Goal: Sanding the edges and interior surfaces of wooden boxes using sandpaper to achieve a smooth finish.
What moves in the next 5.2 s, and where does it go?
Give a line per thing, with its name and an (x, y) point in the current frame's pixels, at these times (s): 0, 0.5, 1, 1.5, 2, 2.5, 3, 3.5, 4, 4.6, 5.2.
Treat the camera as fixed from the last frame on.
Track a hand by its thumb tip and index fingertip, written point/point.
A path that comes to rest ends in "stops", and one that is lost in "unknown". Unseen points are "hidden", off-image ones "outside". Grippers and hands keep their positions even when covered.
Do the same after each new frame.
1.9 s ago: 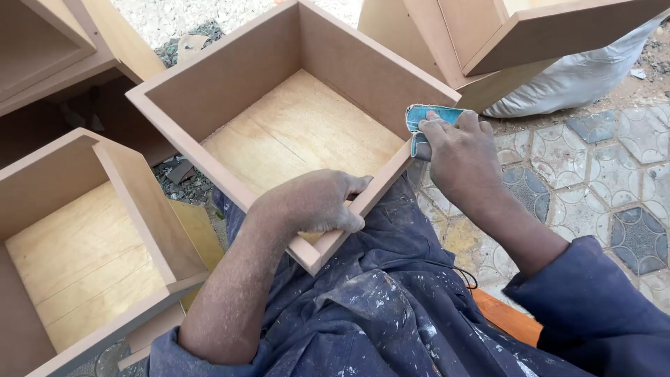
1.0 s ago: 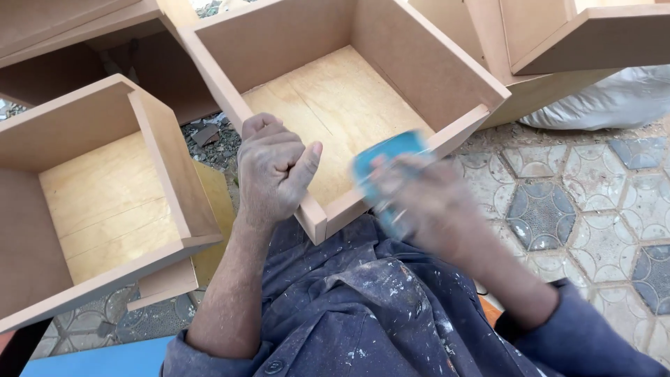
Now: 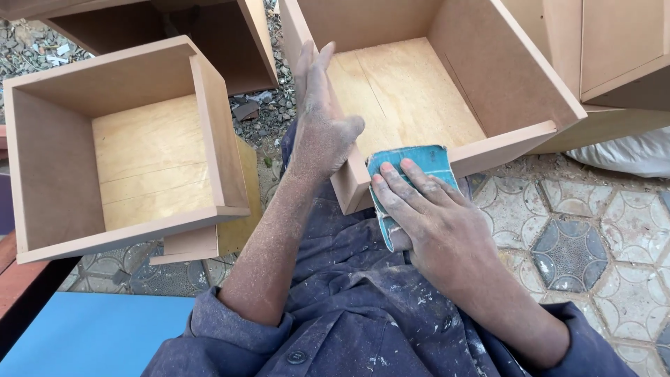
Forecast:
open wooden drawer box: (408, 89) (408, 89) (416, 88) (416, 91) (417, 91) (415, 89) (421, 90) (402, 97) (397, 96) (396, 93) (398, 89)
blue-backed sandpaper sheet: (414, 191) (402, 176) (411, 197) (519, 152) (514, 152) (521, 144) (550, 173) (532, 151) (567, 159) (555, 159) (492, 193)
left hand: (348, 125)/(333, 51) (346, 127)/(347, 56) (348, 127)/(371, 80) (353, 116)/(381, 124) (358, 125)/(382, 133) (361, 152)/(377, 166) (368, 147)/(375, 164) (422, 197)/(388, 206) (438, 182)/(399, 201) (438, 187)/(404, 204) (431, 157)/(402, 188)
right hand: (401, 226)/(378, 178) (393, 204)/(368, 172) (376, 233)/(374, 183) (487, 166)/(491, 138) (485, 162)/(483, 139) (507, 180)/(512, 154) (525, 164)/(537, 149) (510, 174)/(519, 137) (541, 168)/(548, 135) (536, 162)/(550, 163) (467, 190)/(468, 192)

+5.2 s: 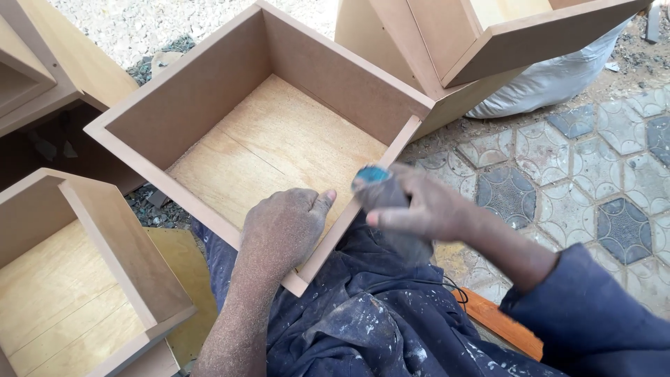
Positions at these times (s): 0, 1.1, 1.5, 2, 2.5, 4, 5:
blue-backed sandpaper sheet: (387, 207) (361, 263) (431, 185) (431, 163) (358, 260) (359, 218) (362, 208)
left hand: (324, 192)/(311, 229) (315, 181)/(308, 213) (317, 179)/(307, 206) (314, 177)/(307, 212) (310, 173)/(310, 206) (335, 181)/(340, 188) (332, 198)/(334, 199)
right hand: (361, 217)/(370, 211) (350, 288)/(345, 270) (432, 218)/(430, 206) (434, 190)/(430, 176) (377, 275)/(365, 272) (344, 250)/(347, 223) (353, 248)/(368, 232)

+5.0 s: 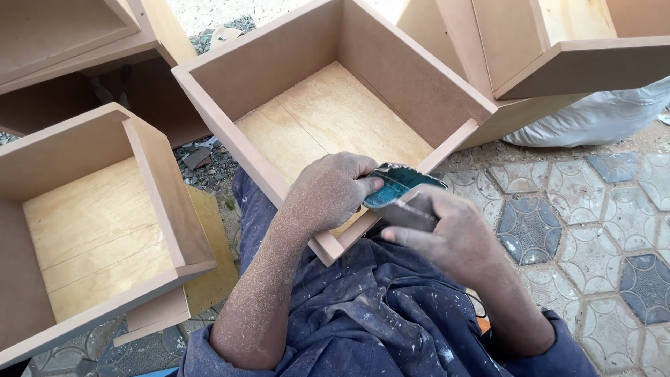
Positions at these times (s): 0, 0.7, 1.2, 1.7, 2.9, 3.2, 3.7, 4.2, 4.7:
blue-backed sandpaper sheet: (403, 196) (424, 198) (423, 202) (382, 227) (447, 183) (371, 243) (368, 252) (372, 258) (401, 210)
left hand: (376, 181)/(376, 184) (367, 138)/(367, 157) (345, 124)/(353, 151) (343, 128)/(351, 155) (342, 133)/(349, 158) (341, 139)/(347, 160) (349, 148)/(348, 172) (344, 140)/(349, 163) (350, 135)/(347, 163)
right hand: (388, 232)/(404, 220) (401, 188)/(422, 188) (392, 197)/(421, 185) (353, 218)/(373, 203) (421, 171)/(443, 173) (348, 246)/(371, 233) (346, 252)/(366, 233) (373, 288)/(378, 272) (401, 230)/(418, 214)

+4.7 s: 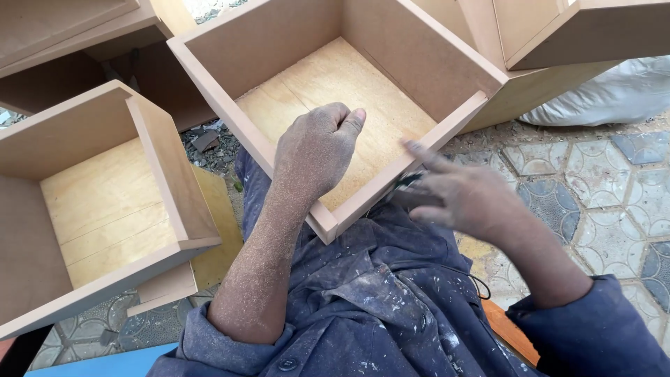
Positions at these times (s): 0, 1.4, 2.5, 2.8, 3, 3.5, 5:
open wooden drawer box: (335, 104) (332, 103) (334, 111) (338, 105) (341, 91) (336, 89) (336, 83)
blue-backed sandpaper sheet: (408, 191) (410, 206) (371, 234) (410, 222) (474, 205) (466, 175) (454, 191)
left hand: (354, 111)/(352, 141) (352, 112)/(346, 142) (326, 223)/(313, 177) (379, 209)/(352, 174) (454, 173)/(409, 149) (418, 154)/(428, 123) (440, 165)/(422, 142)
right hand: (409, 211)/(426, 195) (409, 238)/(423, 217) (368, 270)/(396, 244) (413, 262)/(411, 230) (471, 239)/(485, 225) (456, 201)/(461, 162) (436, 199)/(450, 174)

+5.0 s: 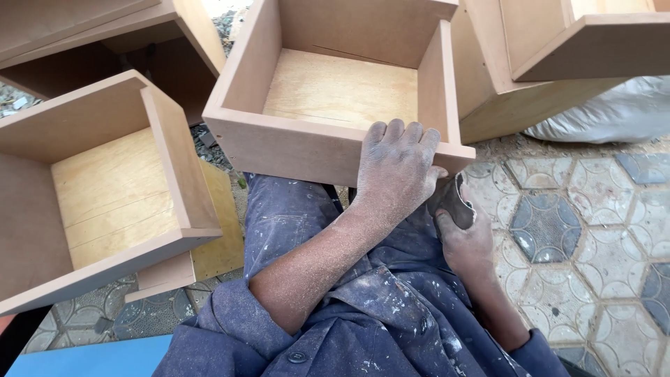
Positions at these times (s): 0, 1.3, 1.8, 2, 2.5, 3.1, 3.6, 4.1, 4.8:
open wooden drawer box: (343, 84) (332, 102) (337, 94) (329, 104) (342, 101) (343, 97) stops
blue-backed sandpaper sheet: (452, 201) (483, 123) (494, 118) (439, 150) (537, 115) (440, 168) (496, 108) (435, 165) (415, 191)
left hand: (440, 174)/(424, 149) (448, 157)/(444, 144) (350, 186)/(320, 182) (390, 200)/(353, 211) (386, 200)/(364, 198) (379, 140)/(387, 168) (379, 150)/(374, 180) (397, 149)/(393, 170) (399, 169)/(388, 193)
right hand: (434, 207)/(450, 184) (472, 154)/(466, 118) (482, 149)/(477, 120) (429, 188)/(420, 153) (525, 142)/(515, 125) (443, 201)/(419, 178) (504, 131)/(483, 121) (453, 210)/(435, 187) (412, 203)/(411, 187)

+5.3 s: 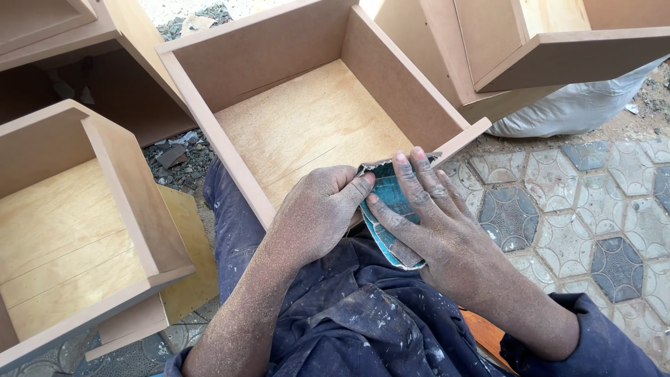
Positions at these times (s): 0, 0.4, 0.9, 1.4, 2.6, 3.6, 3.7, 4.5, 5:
blue-backed sandpaper sheet: (398, 210) (397, 199) (401, 199) (401, 199) (476, 150) (521, 143) (545, 141) (515, 142) (457, 171)
left hand: (367, 181)/(363, 211) (360, 182)/(357, 149) (356, 181)/(359, 151) (359, 181)/(356, 150) (375, 189)/(371, 180) (379, 190)/(377, 202) (381, 191)/(377, 202) (385, 194)/(378, 204) (387, 183)/(375, 169)
right hand: (394, 244)/(370, 201) (397, 252)/(376, 204) (403, 242)/(380, 205) (395, 245)/(374, 195) (463, 194)/(468, 170) (513, 140)/(517, 138) (536, 137)/(540, 129) (496, 159)/(513, 136) (444, 217)/(451, 189)

